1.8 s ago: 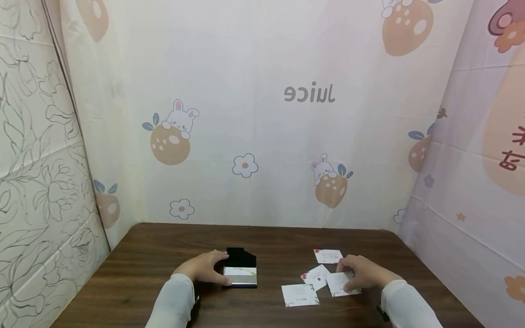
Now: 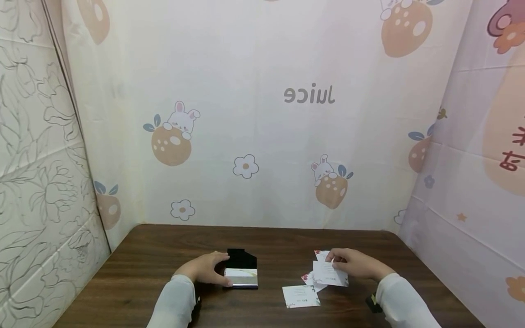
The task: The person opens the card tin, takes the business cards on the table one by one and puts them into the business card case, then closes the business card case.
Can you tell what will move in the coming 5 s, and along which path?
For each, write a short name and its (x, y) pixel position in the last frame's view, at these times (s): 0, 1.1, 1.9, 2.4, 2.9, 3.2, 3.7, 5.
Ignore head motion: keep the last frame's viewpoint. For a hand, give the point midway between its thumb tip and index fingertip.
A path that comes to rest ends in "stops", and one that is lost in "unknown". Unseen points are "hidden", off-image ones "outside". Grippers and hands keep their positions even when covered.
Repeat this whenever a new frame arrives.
white business card with green leaf corners: (331, 274) (261, 257) (240, 260) (241, 264) (241, 268) (238, 271) stops
right hand: (338, 267) (269, 250) (250, 254) (250, 260) (250, 266) (249, 272) stops

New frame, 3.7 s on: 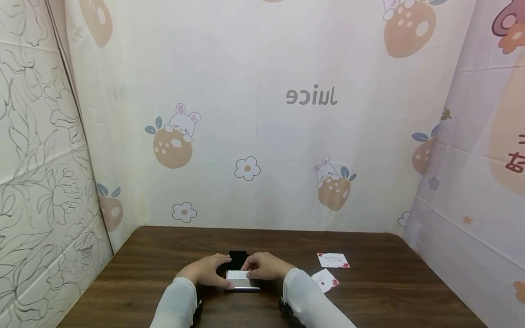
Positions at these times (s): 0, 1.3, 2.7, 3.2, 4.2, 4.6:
white business card with green leaf corners: (302, 300) (302, 300) (302, 300) (303, 300) (303, 296) (302, 289)
right hand: (252, 278) (255, 277) (307, 293) (312, 300) (312, 298) (310, 295)

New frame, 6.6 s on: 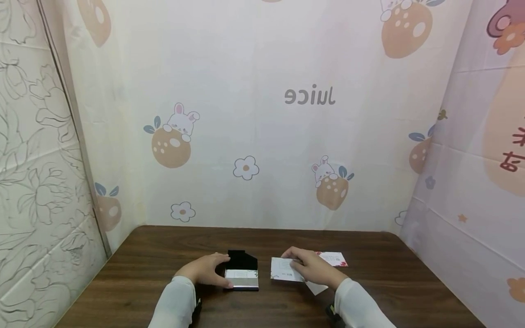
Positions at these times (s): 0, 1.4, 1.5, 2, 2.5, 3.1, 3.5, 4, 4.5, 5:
white business card with green leaf corners: (288, 270) (241, 263) (242, 264) (241, 266) (240, 271) stops
right hand: (293, 263) (249, 256) (249, 257) (249, 262) (250, 273) (250, 275) (251, 274) (251, 274) (271, 264) (308, 267)

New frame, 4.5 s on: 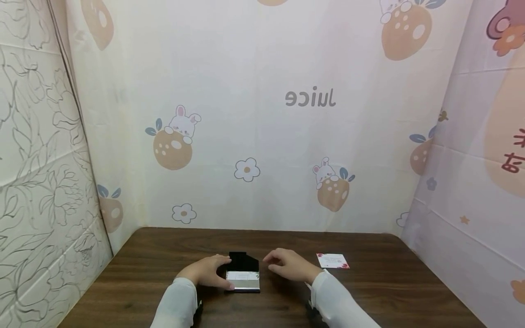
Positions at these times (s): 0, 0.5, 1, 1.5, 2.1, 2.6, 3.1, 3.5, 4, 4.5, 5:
right hand: (274, 267) (310, 270) (323, 281) (329, 288) (332, 287) (333, 287) (334, 286) (332, 285) (329, 279) (328, 275) (324, 272)

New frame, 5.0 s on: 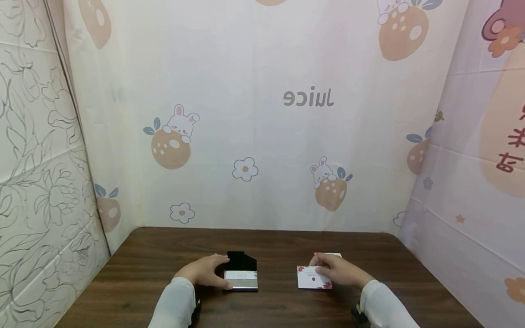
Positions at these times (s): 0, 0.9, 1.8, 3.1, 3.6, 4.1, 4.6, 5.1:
white business card with red flowers and red logo: (314, 278) (278, 263) (243, 264) (240, 272) stops
right hand: (322, 271) (285, 257) (251, 258) (250, 272) (251, 276) (252, 277) (257, 269) (276, 265)

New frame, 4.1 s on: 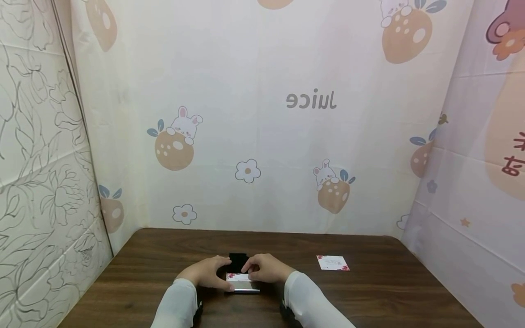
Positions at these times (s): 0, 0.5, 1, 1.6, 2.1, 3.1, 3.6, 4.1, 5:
right hand: (254, 279) (259, 272) (278, 267) (319, 257) (338, 259) (340, 267) (346, 271) (344, 269) (347, 264)

